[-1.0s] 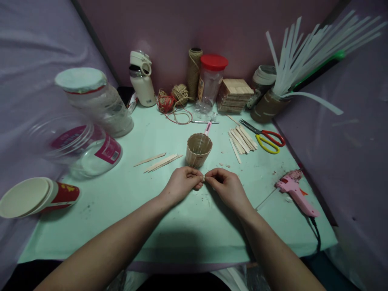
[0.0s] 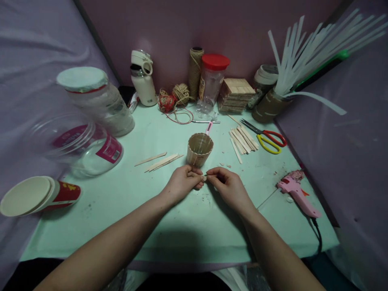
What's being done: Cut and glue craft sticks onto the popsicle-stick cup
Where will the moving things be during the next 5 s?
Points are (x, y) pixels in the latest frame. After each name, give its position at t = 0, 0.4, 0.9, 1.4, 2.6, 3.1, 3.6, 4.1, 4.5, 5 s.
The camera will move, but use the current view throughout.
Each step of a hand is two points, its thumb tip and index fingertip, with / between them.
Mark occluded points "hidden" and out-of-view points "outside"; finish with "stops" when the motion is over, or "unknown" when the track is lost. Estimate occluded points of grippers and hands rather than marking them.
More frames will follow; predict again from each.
left hand: (203, 177)/(202, 174) (204, 177)/(199, 173) (206, 178)/(200, 174) (205, 178)/(200, 175) (204, 177)/(204, 178) stops
right hand: (209, 175)/(206, 176) (209, 178)/(207, 182) (209, 178)/(207, 183) (209, 178)/(207, 184) (210, 176)/(208, 181) (210, 177)/(208, 183) (209, 178)/(207, 183) (210, 175)/(207, 180) stops

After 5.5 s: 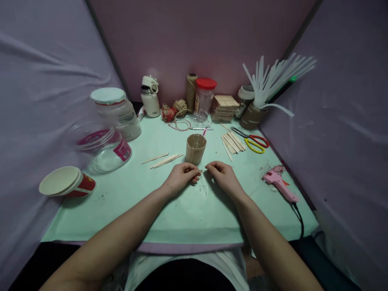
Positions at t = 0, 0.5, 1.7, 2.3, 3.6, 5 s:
popsicle-stick cup: (195, 150) (195, 150) (199, 181) (197, 183) (199, 180) (199, 180)
small cut craft-stick piece: (201, 171) (185, 165) (189, 165) (194, 165) stops
left hand: (203, 170)/(200, 173) (186, 163)/(184, 164) (190, 164)/(188, 166) (193, 165)/(193, 167) (195, 166)/(194, 170) (196, 166)/(192, 171)
right hand: (208, 166)/(207, 171) (209, 150)/(204, 141) (206, 158)/(206, 160) (198, 167)/(195, 164) (211, 172)/(208, 164) (208, 177)/(204, 170)

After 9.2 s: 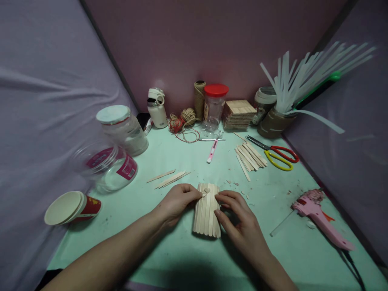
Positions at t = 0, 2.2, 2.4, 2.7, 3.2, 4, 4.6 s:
small cut craft-stick piece: (204, 195) (195, 187) (193, 187) (190, 189) (185, 193) (181, 206) (179, 205)
pink hot glue gun: (315, 213) (334, 203) (319, 200) (295, 193) (260, 189) (243, 194) hidden
left hand: (204, 194)/(198, 198) (195, 187)/(191, 195) (193, 186)/(189, 194) (188, 184)/(183, 191) (185, 191)/(181, 194) (182, 206)/(182, 205) (181, 207)/(180, 204)
right hand: (219, 209)/(215, 198) (331, 217)/(322, 208) unknown

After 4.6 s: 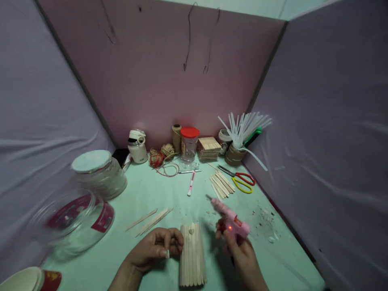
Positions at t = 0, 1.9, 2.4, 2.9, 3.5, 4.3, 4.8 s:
small cut craft-stick piece: (167, 254) (185, 238) stops
left hand: (169, 255)/(168, 252) (184, 239)/(181, 243) stops

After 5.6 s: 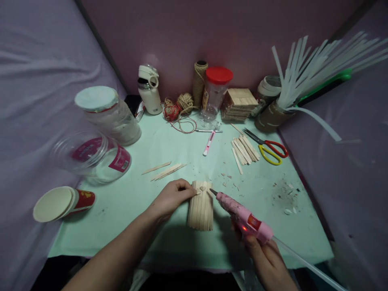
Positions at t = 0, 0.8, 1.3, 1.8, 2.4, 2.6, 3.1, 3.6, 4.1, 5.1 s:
pink hot glue gun: (246, 219) (252, 217) (237, 199) (231, 197) stops
left hand: (197, 190)/(192, 195) (198, 191)/(193, 195) (198, 192)/(192, 195) (198, 191)/(191, 195) (196, 190)/(191, 190) stops
right hand: (243, 235)/(236, 219) (248, 231)/(237, 219) (238, 209)/(219, 206) (231, 206)/(214, 208) stops

